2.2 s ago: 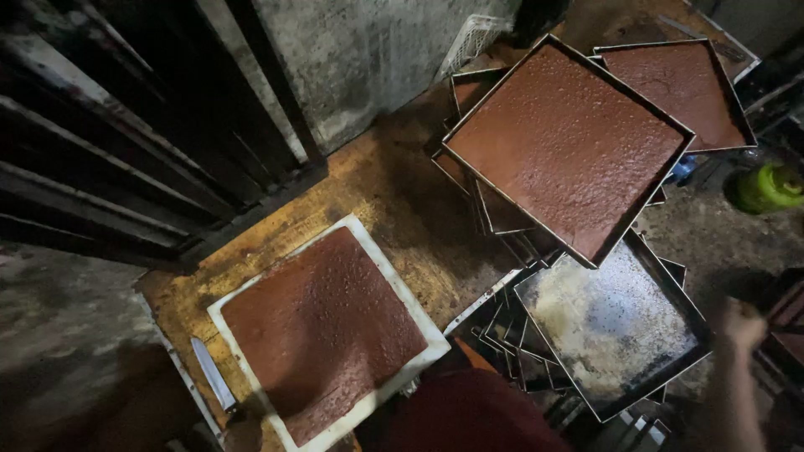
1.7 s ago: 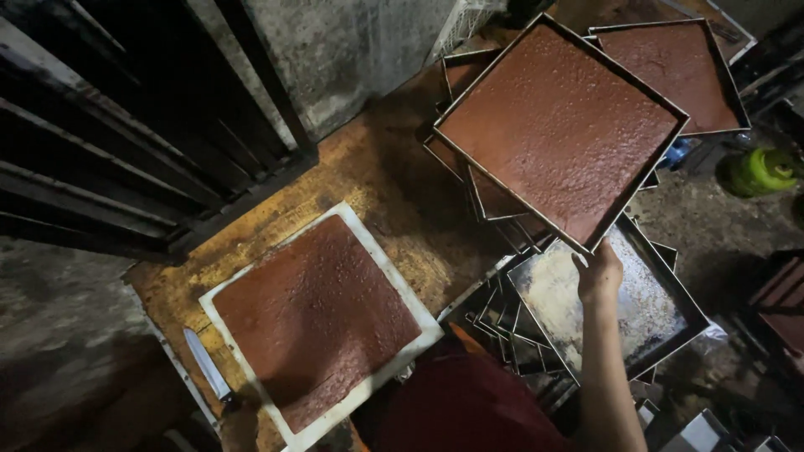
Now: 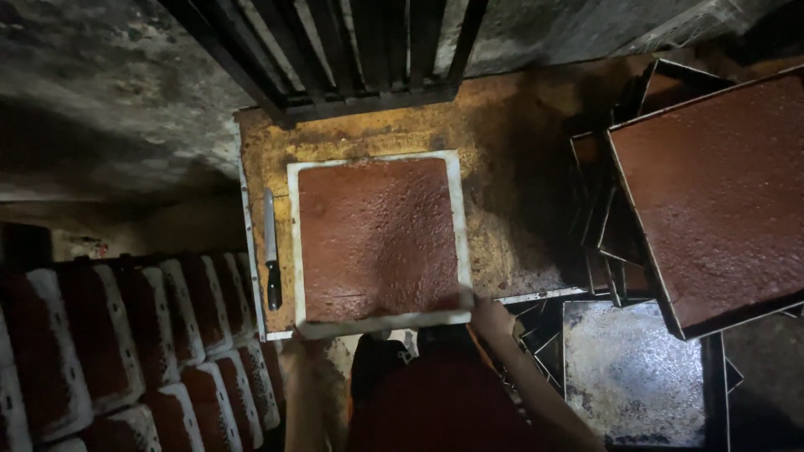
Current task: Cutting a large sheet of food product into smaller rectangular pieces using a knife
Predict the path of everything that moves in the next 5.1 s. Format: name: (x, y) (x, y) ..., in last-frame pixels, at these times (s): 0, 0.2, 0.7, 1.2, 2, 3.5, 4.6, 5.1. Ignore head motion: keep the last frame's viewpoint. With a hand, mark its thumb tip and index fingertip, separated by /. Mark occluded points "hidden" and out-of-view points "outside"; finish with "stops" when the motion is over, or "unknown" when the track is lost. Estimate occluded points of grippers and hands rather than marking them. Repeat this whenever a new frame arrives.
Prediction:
white cutting board with brown cake sheet: (378, 241) (378, 242) (380, 240) (376, 239) (380, 235) (375, 234) (370, 227) (355, 213)
long knife with black handle: (271, 249) (271, 249) (271, 249) (271, 249) (271, 249) (271, 249) (264, 238) (251, 255)
left hand: (327, 337)/(311, 340) (297, 328)/(290, 340) (321, 303)/(300, 308) (308, 292)/(285, 293) (321, 267)/(295, 259) (290, 268)/(278, 263) (281, 279)/(259, 270) (272, 303)/(274, 309)
right hand: (473, 305)/(477, 303) (446, 296)/(460, 282) (448, 296)/(465, 292) (444, 296)/(464, 286) (449, 289)/(463, 286) (445, 289)/(455, 278) (462, 299)/(468, 304) (437, 280)/(450, 287)

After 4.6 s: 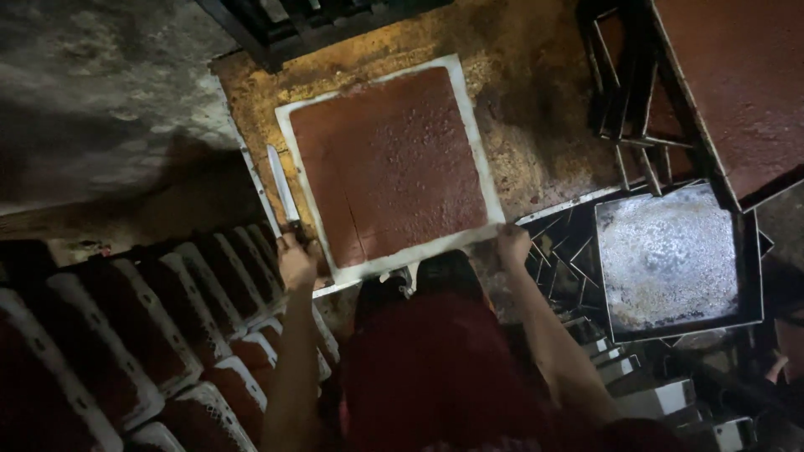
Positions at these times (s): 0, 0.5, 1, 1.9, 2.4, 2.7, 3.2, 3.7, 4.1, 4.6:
white cutting board with brown cake sheet: (388, 168) (376, 153) (376, 146) (379, 153) (375, 148) stops
long knife with black handle: (286, 198) (278, 219) (333, 211) (411, 203) (431, 204) (461, 205) (464, 204) (464, 201) stops
left hand: (314, 237)/(289, 233) (312, 262)/(315, 268) (340, 240)/(335, 242) (399, 235)/(390, 236) (423, 240)/(409, 229) (451, 236)/(438, 230) (451, 227)/(440, 228) (450, 226)/(439, 222) (444, 227)/(436, 220) (441, 232)/(435, 223)
right hand: (496, 223)/(502, 227) (475, 206)/(490, 211) (465, 211)/(479, 198) (462, 212)/(482, 196) (462, 206)/(475, 196) (466, 206)/(475, 200) (461, 208)/(473, 193) (462, 209)/(470, 193) stops

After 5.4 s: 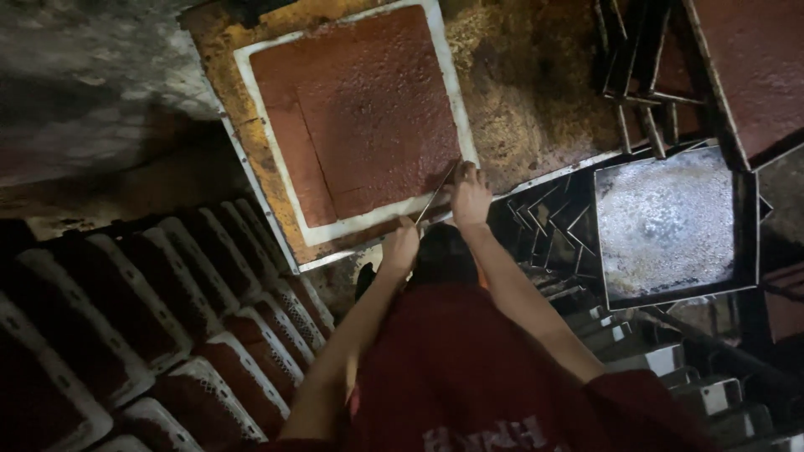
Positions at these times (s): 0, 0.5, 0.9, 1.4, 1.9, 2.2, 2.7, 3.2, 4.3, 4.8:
long knife with black handle: (433, 198) (413, 219) (417, 173) (449, 138) (439, 153) (440, 149) (425, 169) (420, 175) (407, 166) (447, 98)
left hand: (412, 230)/(408, 243) (394, 258)/(391, 260) (403, 214)/(386, 213) (443, 160)/(432, 168) (423, 183)/(409, 180) (419, 186)/(406, 178) (409, 203)/(397, 198) (401, 212)/(395, 215) (386, 205)/(375, 204) (441, 117)/(427, 123)
right hand: (444, 187)/(460, 163) (442, 183)/(459, 158) (438, 172)/(450, 139) (453, 165)/(448, 142) (436, 176)/(449, 139) (433, 187)/(450, 140) (426, 183)/(450, 139) (421, 187)/(451, 140) (428, 152)/(446, 115) (448, 148)/(447, 104)

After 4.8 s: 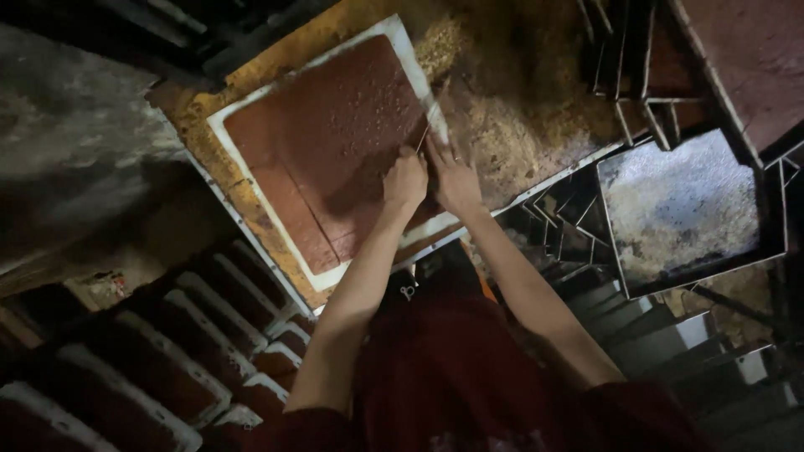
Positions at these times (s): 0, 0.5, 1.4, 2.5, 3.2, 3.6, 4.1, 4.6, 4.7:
long knife with black handle: (426, 132) (426, 132) (406, 189) (385, 233) (383, 251) (331, 270) (313, 239) (382, 125) (397, 117)
left hand: (422, 154)/(410, 159) (416, 168)/(399, 167) (393, 225)/(379, 224) (374, 266)/(368, 273) (364, 286)/(359, 282) (336, 298)/(326, 294) (336, 269)/(318, 272) (380, 163)/(376, 170) (397, 144)/(392, 155)
right hand: (435, 181)/(426, 139) (435, 170)/(425, 139) (409, 190)/(422, 147) (389, 234)/(400, 198) (380, 242)/(396, 206) (379, 245)/(397, 206) (372, 226)/(387, 186) (404, 141)/(411, 107) (406, 140)/(412, 107)

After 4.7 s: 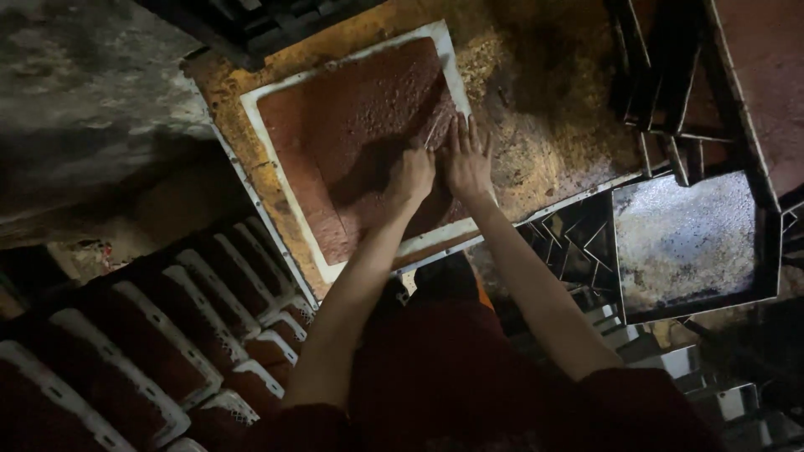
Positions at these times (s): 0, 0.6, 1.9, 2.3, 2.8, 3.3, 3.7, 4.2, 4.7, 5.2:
white cutting board with brown cake sheet: (364, 148) (364, 148) (364, 148) (364, 148) (364, 148) (364, 148) (364, 148) (364, 148) (364, 148) (371, 168)
long knife with black handle: (435, 126) (441, 118) (339, 197) (335, 203) (338, 205) (336, 203) (337, 201) (339, 215) (271, 245) (292, 230)
left hand: (431, 152)/(423, 162) (434, 153)/(430, 163) (339, 242)/(334, 227) (338, 244)/(333, 235) (345, 244)/(342, 241) (346, 244)/(340, 241) (343, 253)/(333, 242) (345, 252)/(337, 244) (297, 275)/(297, 283) (316, 259)/(303, 255)
right hand: (441, 149)/(452, 117) (440, 146)/(445, 114) (441, 179)/(452, 147) (446, 192)/(455, 159) (514, 179)/(518, 170) (591, 170)/(599, 171) (600, 165)/(603, 169) (491, 190)/(510, 173) (509, 223)/(527, 224) (496, 207)/(512, 208)

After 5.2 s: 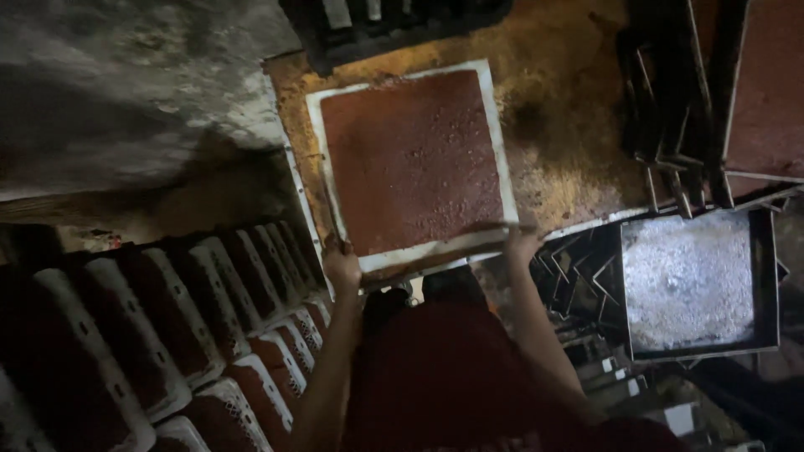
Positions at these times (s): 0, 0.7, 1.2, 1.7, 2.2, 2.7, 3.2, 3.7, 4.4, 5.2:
white cutting board with brown cake sheet: (411, 163) (434, 177) stops
long knife with black handle: (332, 207) (353, 235) (432, 184) (486, 153) (510, 145) (510, 149) (496, 169) (481, 190) (467, 214) (455, 234)
left hand: (349, 237)/(336, 234) (373, 268)/(361, 264) (428, 221)/(411, 224) (479, 186)/(465, 190) (500, 176)/(485, 181) (501, 176)/(490, 180) (486, 195)/(473, 198) (467, 221)/(457, 226) (455, 240)/(446, 245) (444, 264)/(439, 274)
right hand: (517, 221)/(531, 225) (543, 227)/(552, 233) (490, 195)/(508, 165) (500, 178)/(516, 150) (500, 171)/(514, 145) (507, 162)/(515, 143) (495, 177)/(512, 150) (492, 183)/(511, 160) (473, 215)/(489, 191) (456, 241)/(469, 215)

